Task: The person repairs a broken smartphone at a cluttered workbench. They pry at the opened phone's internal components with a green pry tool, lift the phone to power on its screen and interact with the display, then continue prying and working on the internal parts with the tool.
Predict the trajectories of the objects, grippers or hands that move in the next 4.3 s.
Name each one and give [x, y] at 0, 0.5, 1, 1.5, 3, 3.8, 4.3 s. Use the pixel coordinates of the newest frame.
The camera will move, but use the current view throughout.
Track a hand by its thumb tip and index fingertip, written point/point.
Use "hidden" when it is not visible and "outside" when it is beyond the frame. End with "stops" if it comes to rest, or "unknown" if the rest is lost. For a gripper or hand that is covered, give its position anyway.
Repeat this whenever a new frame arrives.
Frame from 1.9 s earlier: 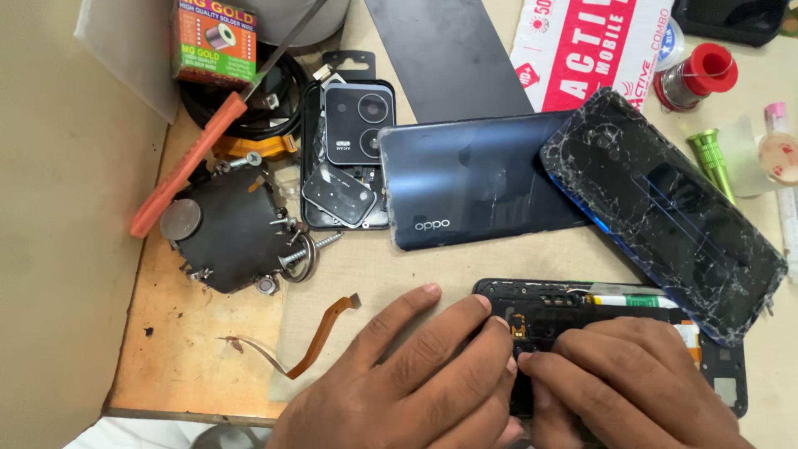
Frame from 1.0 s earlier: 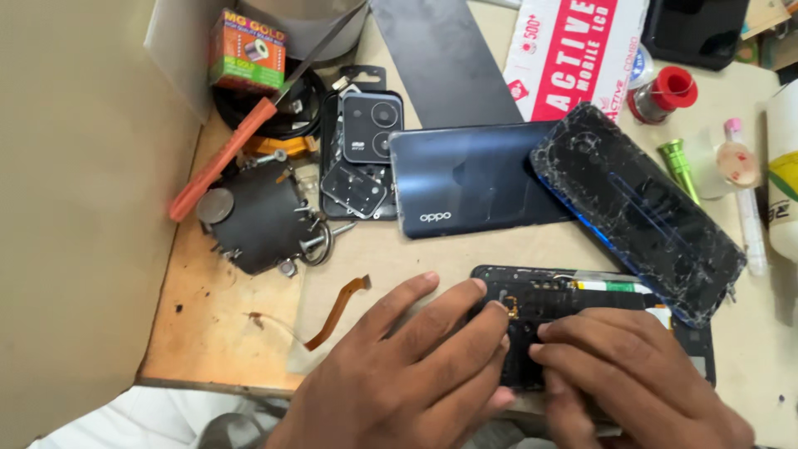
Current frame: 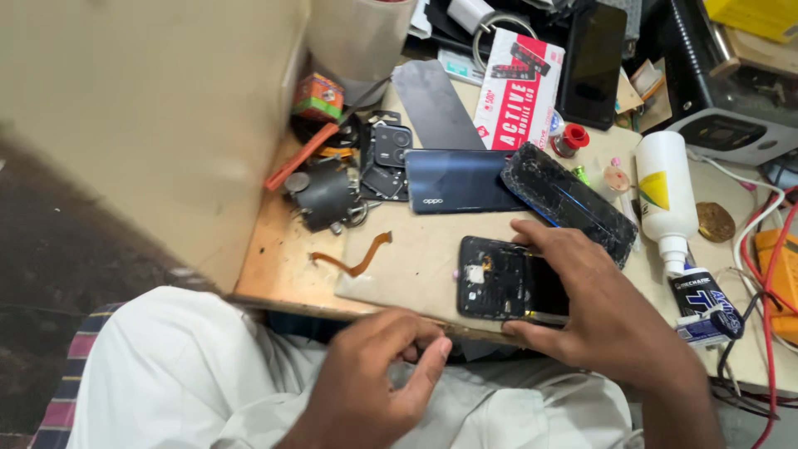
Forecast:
opened black smartphone: [530, 282] [504, 316] outside outside outside outside outside
left hand: [445, 353]/[435, 339] [475, 348]/[488, 315] outside outside outside outside outside
right hand: [511, 334]/[518, 219] [478, 353]/[536, 267] outside outside outside outside outside

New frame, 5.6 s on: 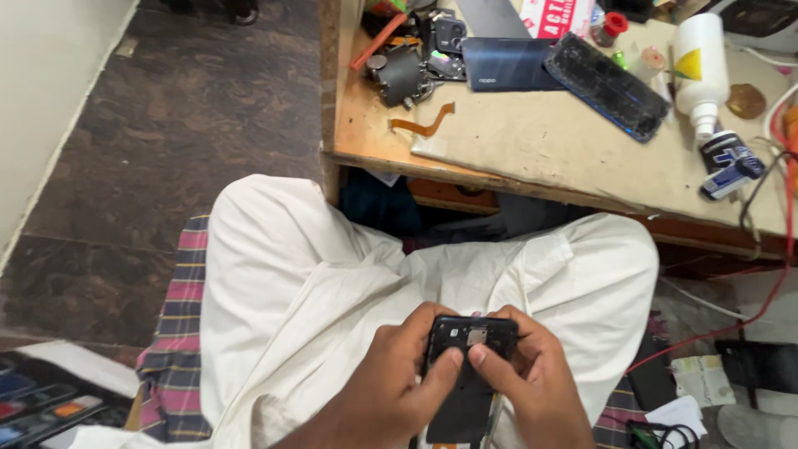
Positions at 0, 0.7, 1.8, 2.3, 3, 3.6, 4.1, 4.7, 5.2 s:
opened black smartphone: [464, 389] [461, 406] [459, 416] [475, 316] [557, 136] [555, 169] [554, 146] stops
left hand: [454, 358]/[456, 341] [456, 384]/[448, 346] [472, 374]/[447, 370] [464, 279]/[461, 260] [504, 161]/[483, 130] [508, 189]/[507, 169] [508, 178]/[505, 154] [508, 177]/[505, 150] [502, 179]/[510, 143]
right hand: [477, 354]/[482, 349] [471, 366]/[480, 363] [473, 381]/[473, 366] [499, 332]/[503, 288] [564, 191]/[573, 122] [541, 208]/[530, 179] [522, 175]/[532, 145] [523, 168]/[521, 142] [533, 154]/[536, 136]

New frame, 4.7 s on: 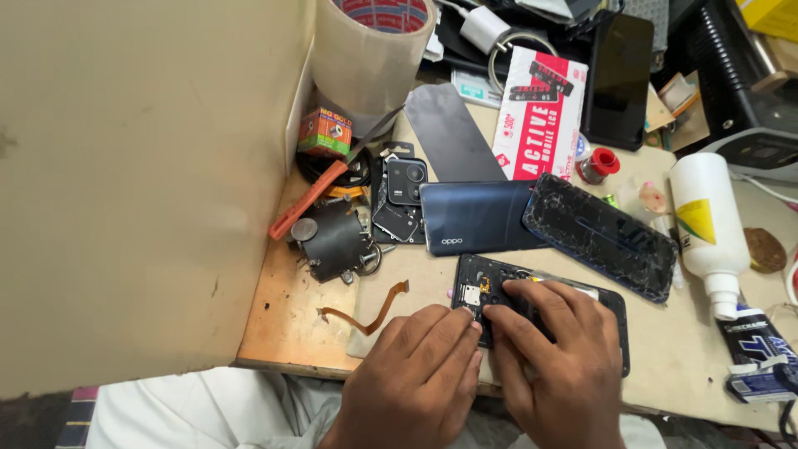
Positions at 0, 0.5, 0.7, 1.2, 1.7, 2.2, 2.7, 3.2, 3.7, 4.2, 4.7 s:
opened black smartphone: [539, 314] [535, 311] [530, 307] [532, 301] [529, 284] [534, 266] [542, 313] [529, 312] [525, 321] [532, 325] [533, 324]
green screwdriver pry tool: [610, 200] [610, 200] [610, 200] [610, 200] [610, 200] [590, 184] [710, 171] [588, 285] [572, 299] [581, 321] [579, 323]
white bottle with yellow label: [708, 224] [708, 224] [707, 207] [733, 194] [748, 209] stops
cracked black and blue phone panel: [600, 237] [600, 237] [600, 237] [600, 237] [568, 222] [553, 214] [565, 247] stops
left hand: [477, 360]/[473, 326] [472, 350]/[480, 311] [472, 349]/[478, 312] [480, 340]/[482, 305] [473, 301]/[476, 282] [479, 283]/[480, 263] [480, 347]/[481, 317] [474, 363]/[474, 337] [478, 376]/[477, 344] [480, 374]/[482, 356] [478, 373]/[480, 354]
right hand: [498, 335]/[494, 306] [510, 324]/[512, 305] [652, 268]/[667, 250] [794, 239]/outside [591, 237]/[610, 204] [584, 182]/[608, 182] [711, 133]/[712, 136] [567, 276]/[600, 227] [576, 305]/[622, 268] [595, 332]/[617, 318] [594, 336]/[636, 321]

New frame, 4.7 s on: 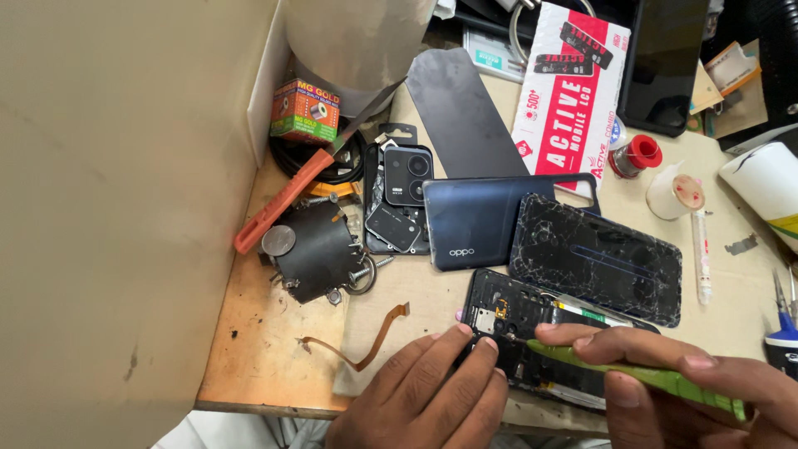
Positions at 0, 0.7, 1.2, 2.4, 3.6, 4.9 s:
opened black smartphone: [551, 342] [552, 343] [556, 338] [548, 335] [548, 335] [483, 386]
green screwdriver pry tool: [626, 372] [608, 341] [698, 223] [738, 271] stops
left hand: [485, 395]/[489, 373] [486, 394]/[488, 364] [485, 380]/[487, 336] [482, 382]/[485, 341] [485, 387]/[488, 342] [441, 344]/[483, 318]
right hand: [624, 362]/[677, 350] [600, 339]/[663, 315] [706, 208]/[772, 149] [544, 389]/[577, 304] [524, 414]/[577, 294] [535, 406]/[571, 358]

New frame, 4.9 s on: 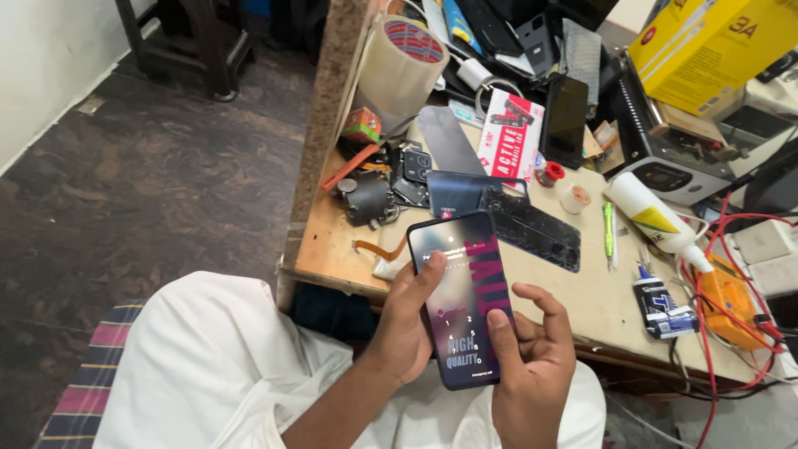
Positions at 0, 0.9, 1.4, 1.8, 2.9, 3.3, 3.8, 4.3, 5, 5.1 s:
opened black smartphone: [461, 299] [457, 310] [454, 312] [455, 313] stops
left hand: [437, 258]/[462, 254] [456, 271]/[467, 265] [456, 272]/[466, 268] [455, 272]/[465, 269] [458, 275]/[469, 275] [460, 279]/[469, 276] [461, 280]/[470, 277] [447, 266]/[469, 275] stops
right hand: [494, 315]/[517, 286] [498, 336]/[510, 297] [504, 341]/[511, 304] [503, 340]/[508, 305] [506, 339]/[508, 306] [521, 350]/[515, 312] [526, 350]/[510, 310] [535, 352]/[514, 312] [536, 346]/[515, 309] [537, 331]/[503, 306]

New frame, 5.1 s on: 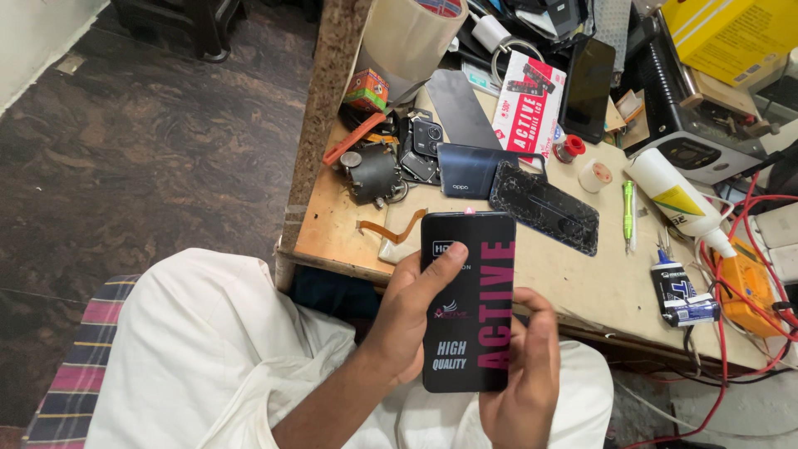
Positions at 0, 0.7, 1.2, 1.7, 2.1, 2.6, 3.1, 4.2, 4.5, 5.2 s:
opened black smartphone: [468, 302] [507, 252] [520, 263] [521, 265] [521, 265] [518, 262] stops
green screwdriver pry tool: [627, 212] [627, 212] [627, 212] [631, 211] [627, 205] [583, 219] [528, 232] [529, 218] stops
left hand: [456, 250]/[480, 256] [490, 289]/[477, 232] [471, 293]/[469, 233] [467, 296]/[465, 223] [467, 297]/[463, 221] [469, 287]/[466, 221] [473, 289]/[471, 218] stops
right hand: [551, 317]/[513, 288] [560, 274]/[546, 250] [603, 241]/[612, 219] [624, 229]/[642, 206] [633, 227]/[648, 194] [555, 254]/[639, 173] [499, 262]/[561, 203] [522, 217]/[538, 210] stops

